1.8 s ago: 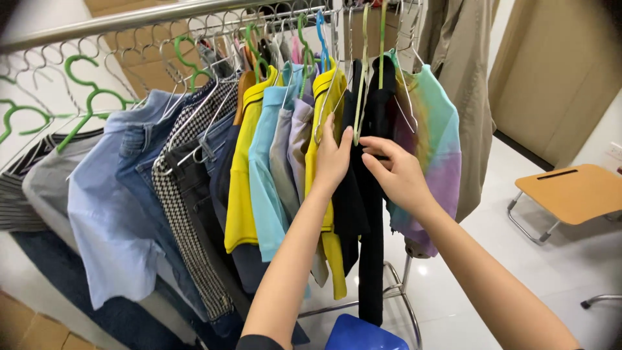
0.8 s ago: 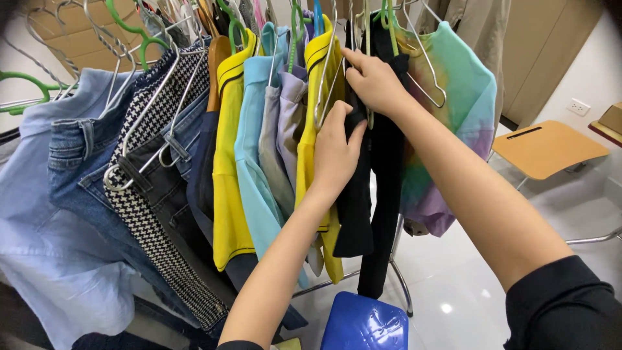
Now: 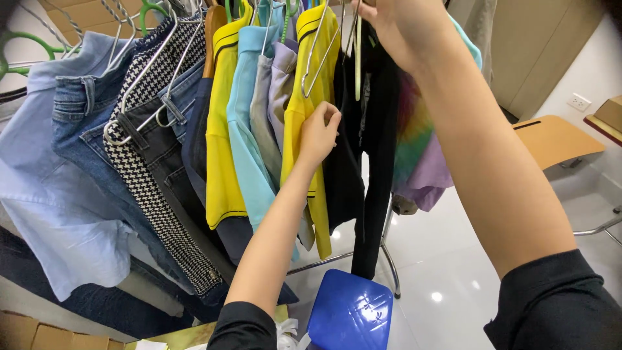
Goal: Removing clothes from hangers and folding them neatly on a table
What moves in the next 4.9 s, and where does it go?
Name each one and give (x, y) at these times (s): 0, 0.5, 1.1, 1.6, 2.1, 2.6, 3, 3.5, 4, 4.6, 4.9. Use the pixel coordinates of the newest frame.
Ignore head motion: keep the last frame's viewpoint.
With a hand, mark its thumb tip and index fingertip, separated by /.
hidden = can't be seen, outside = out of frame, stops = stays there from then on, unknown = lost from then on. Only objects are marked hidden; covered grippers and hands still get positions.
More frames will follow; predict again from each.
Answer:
lavender satin shorts: (281, 87) (281, 87) (281, 87) (281, 87) (281, 87) (281, 87) (295, 164) (287, 172) (296, 188) (356, 279) (417, 291)
small black garment: (342, 180) (334, 257) stops
yellow polo shirt on blue hanger: (304, 112) (304, 112) (323, 138) (340, 140) (329, 133) (327, 144) (327, 144) (327, 144) (334, 154) (342, 166) (368, 189)
green plastic hanger: (288, 17) (288, 17) (288, 17) (288, 17) (288, 17) (288, 17) (288, 17) (289, 46) (290, 55) (292, 66) (296, 72)
left hand: (339, 112)/(338, 115) (329, 144)/(337, 147) (308, 99)/(301, 77) (328, 55)/(321, 54) (342, 40)/(316, 30) (315, 56)/(304, 28) (294, 70)/(288, 66) (292, 106)/(289, 114) (282, 150)/(276, 147) (291, 142)/(285, 144) (299, 155)/(290, 151)

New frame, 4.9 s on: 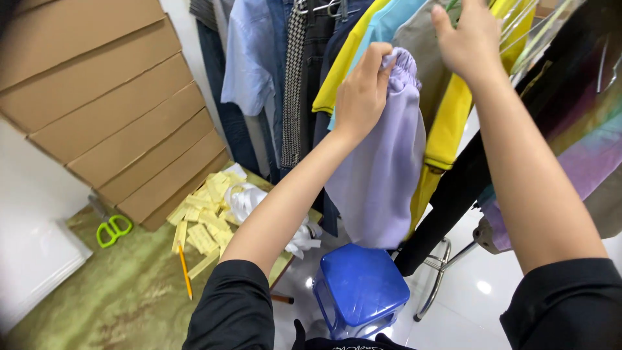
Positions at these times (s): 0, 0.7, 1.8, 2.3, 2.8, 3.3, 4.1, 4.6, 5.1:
lavender satin shorts: (381, 160) (280, 311) outside outside outside outside outside outside outside
left hand: (392, 62)/(389, 58) (247, 186)/(230, 187) outside outside outside outside outside outside outside
right hand: (437, 6)/(456, 5) (332, 246)/(322, 234) (200, 234)/(195, 234) (49, 346)/(35, 343) (85, 317)/(80, 323) outside outside outside outside

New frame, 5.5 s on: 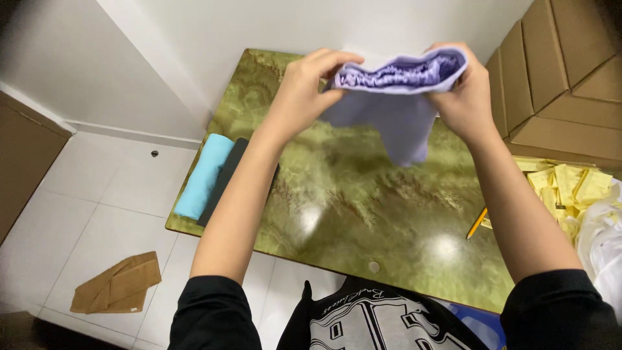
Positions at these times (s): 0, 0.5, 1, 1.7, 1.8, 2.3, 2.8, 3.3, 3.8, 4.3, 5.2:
lavender satin shorts: (391, 102) (382, 180) (380, 178) (370, 182) (369, 180) (366, 176) (365, 170) (360, 171) (357, 172) (357, 195) (460, 189)
left hand: (346, 92)/(362, 69) (342, 240)/(345, 234) (403, 206)/(399, 184) (359, 260)/(372, 225) (358, 247)/(373, 225) (367, 221)/(365, 209) (369, 215)/(375, 201) (366, 201)/(362, 199) (354, 212)/(358, 190) (346, 182)/(340, 181) (373, 191)/(369, 180)
right hand: (415, 84)/(427, 64) (410, 236)/(402, 225) (421, 165)/(439, 165) (380, 180)/(387, 163) (380, 188)/(386, 171) (386, 187)/(380, 180) (377, 210)/(378, 195) (378, 207)/(377, 186) (376, 189)/(383, 177) (371, 195)/(380, 190) (447, 200)/(470, 193)

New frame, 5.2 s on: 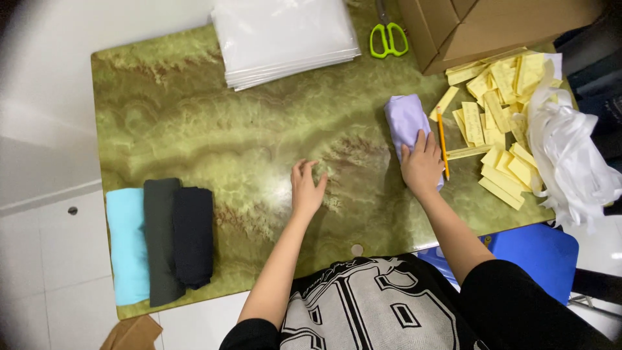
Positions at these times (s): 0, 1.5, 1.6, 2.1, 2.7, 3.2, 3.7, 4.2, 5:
left hand: (326, 175)/(317, 164) outside outside unknown
right hand: (402, 148)/(420, 132) outside outside unknown

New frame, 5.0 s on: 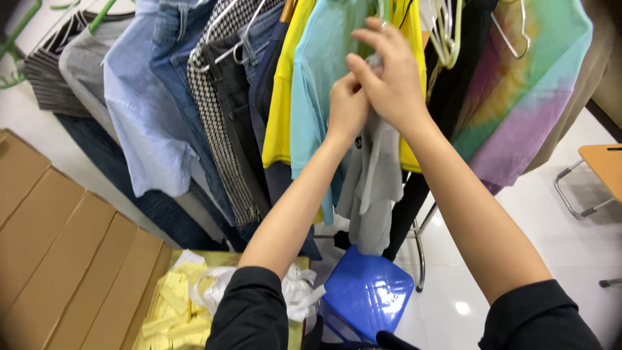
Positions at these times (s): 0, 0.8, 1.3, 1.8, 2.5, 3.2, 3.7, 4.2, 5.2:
grey T-shirt with black logo: (375, 170) hidden outside outside outside outside outside outside outside
left hand: (374, 75)/(374, 88) (468, 152)/(441, 114) (415, 281)/(371, 235) outside outside outside outside outside outside
right hand: (353, 56)/(354, 35) (487, 140)/(477, 140) (423, 257)/(423, 244) outside (456, 347)/(457, 347) (447, 340)/outside outside (444, 344)/(440, 344) outside

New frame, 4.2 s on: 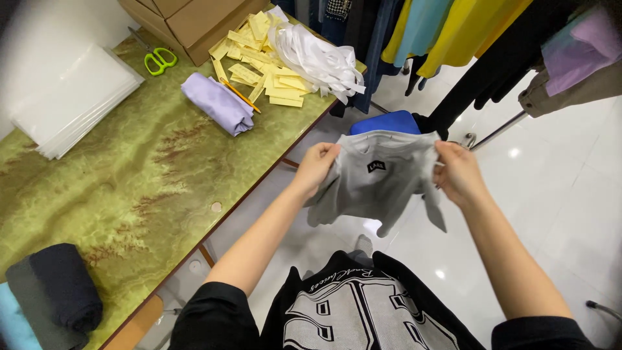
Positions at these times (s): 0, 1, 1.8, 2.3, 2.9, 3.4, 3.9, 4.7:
grey T-shirt with black logo: (377, 180) (370, 176) (379, 165) (364, 166) (287, 182) (186, 222) (117, 176) (164, 167)
left hand: (338, 145)/(339, 148) (370, 138)/(369, 123) (352, 200)/(348, 194) (301, 196)/(305, 189) (225, 237)/(214, 246) (83, 322)/(67, 311) outside (84, 189)/(55, 193)
right hand: (438, 143)/(434, 146) (373, 121)/(384, 115) (385, 130)/(398, 109) (384, 132)/(398, 109) (340, 99)/(342, 97) (201, 116)/(204, 112) (43, 74)/(44, 67) (130, 108)/(137, 104)

